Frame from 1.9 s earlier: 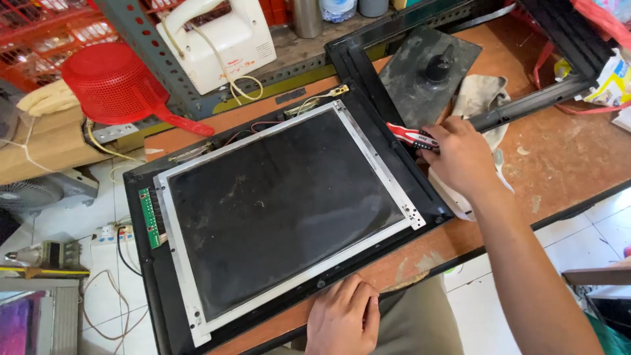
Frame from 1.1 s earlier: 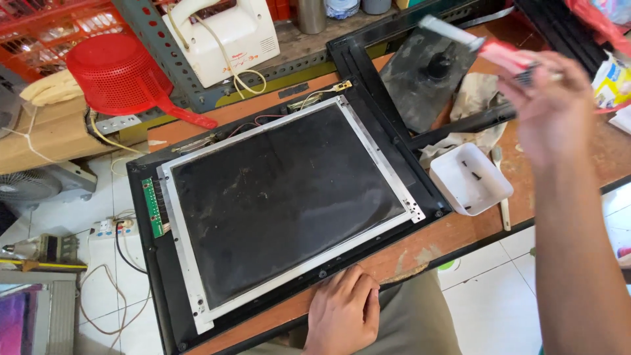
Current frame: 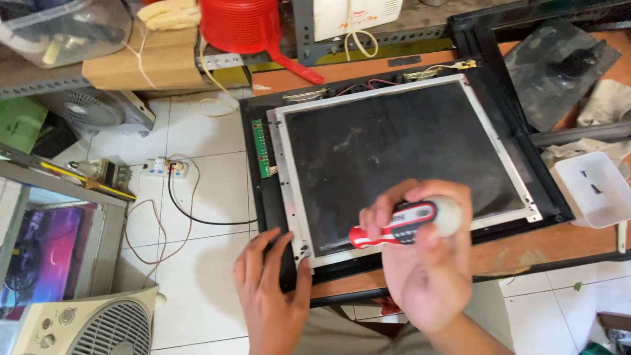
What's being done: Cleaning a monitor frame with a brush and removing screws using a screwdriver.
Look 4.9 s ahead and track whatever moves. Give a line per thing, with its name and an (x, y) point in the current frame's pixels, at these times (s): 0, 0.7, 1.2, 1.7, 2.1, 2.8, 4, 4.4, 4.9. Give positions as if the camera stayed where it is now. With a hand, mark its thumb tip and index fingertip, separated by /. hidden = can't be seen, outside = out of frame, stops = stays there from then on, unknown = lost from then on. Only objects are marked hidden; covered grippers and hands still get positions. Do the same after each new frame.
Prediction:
red, white and black screwdriver: (396, 225) (310, 233) (308, 233) (306, 228) (305, 230) (284, 227) (300, 217) (302, 232) (313, 234)
right hand: (428, 233)/(414, 204) (324, 247)/(334, 216) (318, 243)/(332, 217) (315, 237)/(330, 212) (312, 244)/(327, 215) (252, 244)/(262, 249) (283, 210)/(286, 238) (283, 225)/(283, 251) (301, 223)/(295, 245)

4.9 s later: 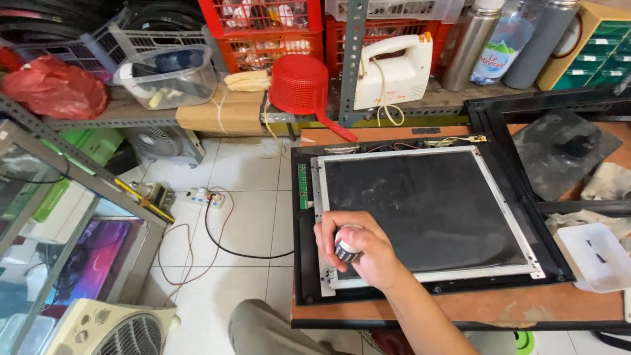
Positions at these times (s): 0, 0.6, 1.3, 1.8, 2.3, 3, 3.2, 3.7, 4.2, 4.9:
red, white and black screwdriver: (346, 246) (341, 254) (338, 258) (340, 251) (335, 247) (336, 253) (333, 255) (341, 244) (344, 236) (348, 235)
right hand: (339, 235)/(331, 254) (331, 245)/(323, 260) (329, 250)/(321, 266) (328, 241)/(327, 262) (331, 232)/(324, 250) (340, 228)/(328, 248) (328, 232)/(322, 258) (343, 218)/(334, 249) (352, 205)/(339, 234) (357, 207)/(343, 234)

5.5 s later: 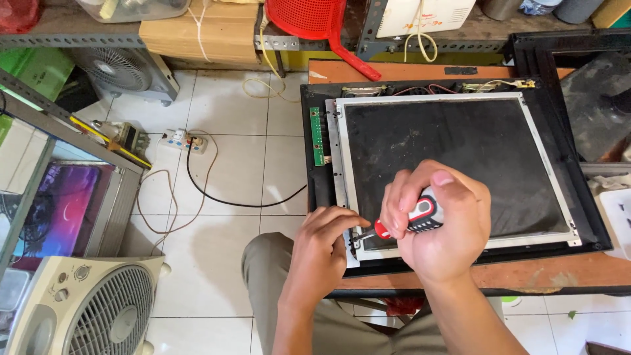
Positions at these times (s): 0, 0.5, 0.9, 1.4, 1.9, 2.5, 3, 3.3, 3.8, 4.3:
red, white and black screwdriver: (412, 216) (410, 216) (407, 217) (395, 230) (398, 233) (362, 220) (389, 240) (385, 226) (390, 219) (396, 219)
left hand: (328, 240)/(366, 224) (327, 241)/(366, 224) (328, 241)/(366, 224) (331, 237)/(360, 225) (353, 234)/(373, 229) (372, 229)/(350, 230) (391, 244)/(374, 222) (386, 236)/(364, 216) (389, 233)/(368, 202) (386, 231)/(376, 212)
right hand: (433, 179)/(406, 213) (429, 181)/(402, 214) (426, 182)/(400, 215) (380, 205)/(385, 241) (385, 216)/(386, 234) (348, 203)/(336, 193) (401, 230)/(365, 208) (379, 240)/(396, 207) (389, 224)/(395, 197) (379, 229)/(393, 199)

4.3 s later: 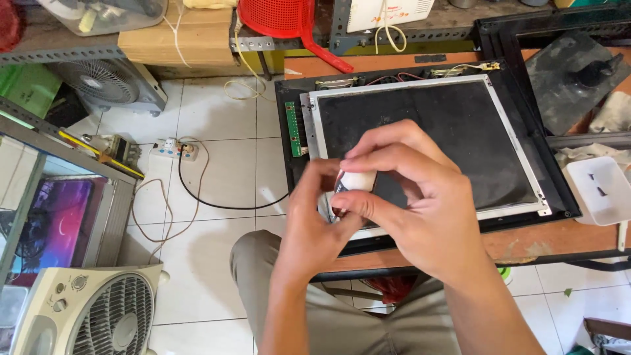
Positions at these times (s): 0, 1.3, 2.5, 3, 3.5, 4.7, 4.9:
red, white and black screwdriver: (350, 187) (354, 184) (362, 186) (361, 187) (374, 186) (366, 186) (364, 180)
left hand: (355, 208)/(343, 189) (318, 232)/(334, 198) (327, 229)/(333, 220) (327, 228)/(333, 222) (326, 230)/(332, 224) (325, 231)/(326, 217) (326, 231)/(334, 220)
right hand: (336, 199)/(345, 170) (355, 187)/(363, 156) (366, 175)/(365, 143) (357, 182)/(372, 150) (381, 186)/(390, 139) (349, 193)/(355, 163) (363, 185)/(369, 142)

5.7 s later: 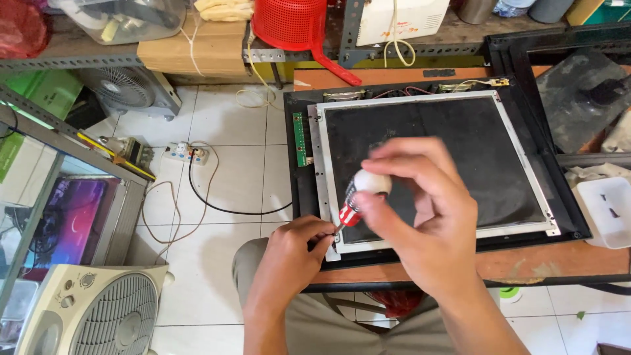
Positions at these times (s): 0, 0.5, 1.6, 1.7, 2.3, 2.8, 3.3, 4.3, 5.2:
red, white and black screwdriver: (356, 202) (348, 197) (342, 200) (348, 201) (349, 197) (346, 199) (350, 198) (471, 199) (461, 213)
right hand: (364, 196)/(366, 168) (355, 197)/(362, 164) (345, 195)/(348, 163) (358, 192)/(351, 166) (360, 189)/(363, 158) (347, 192)/(359, 163) (362, 186)/(367, 162) (509, 198)/(557, 164) (494, 209)/(532, 182)

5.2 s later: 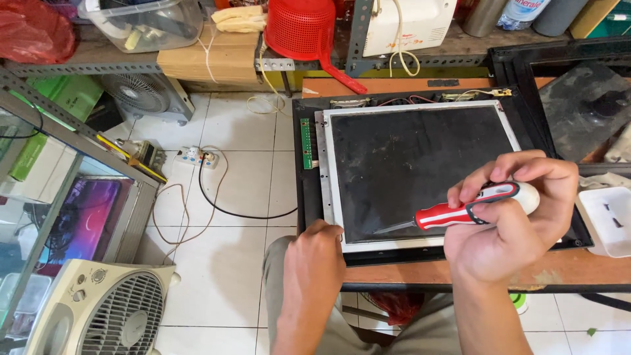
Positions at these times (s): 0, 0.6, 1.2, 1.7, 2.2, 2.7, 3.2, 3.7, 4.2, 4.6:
red, white and black screwdriver: (456, 212) (466, 209) (461, 208) (461, 208) (460, 209) (457, 211) (453, 212) (453, 215) (400, 221) (383, 223)
left hand: (325, 243)/(339, 235) (332, 239)/(332, 244) (334, 239)/(340, 233) (330, 241)/(334, 243) (333, 241)/(338, 241) (331, 242)/(339, 234) (334, 243)/(332, 242) (334, 234)/(327, 246) (326, 238)/(335, 222) (333, 242)/(336, 226)
right hand: (487, 208)/(522, 182) (497, 203)/(533, 180) (490, 202)/(525, 179) (490, 202)/(525, 179) (487, 203)/(522, 181) (483, 206)/(517, 184) (480, 206)/(513, 184) (480, 208)/(513, 186) (409, 213)/(435, 204) (390, 216)/(406, 208)

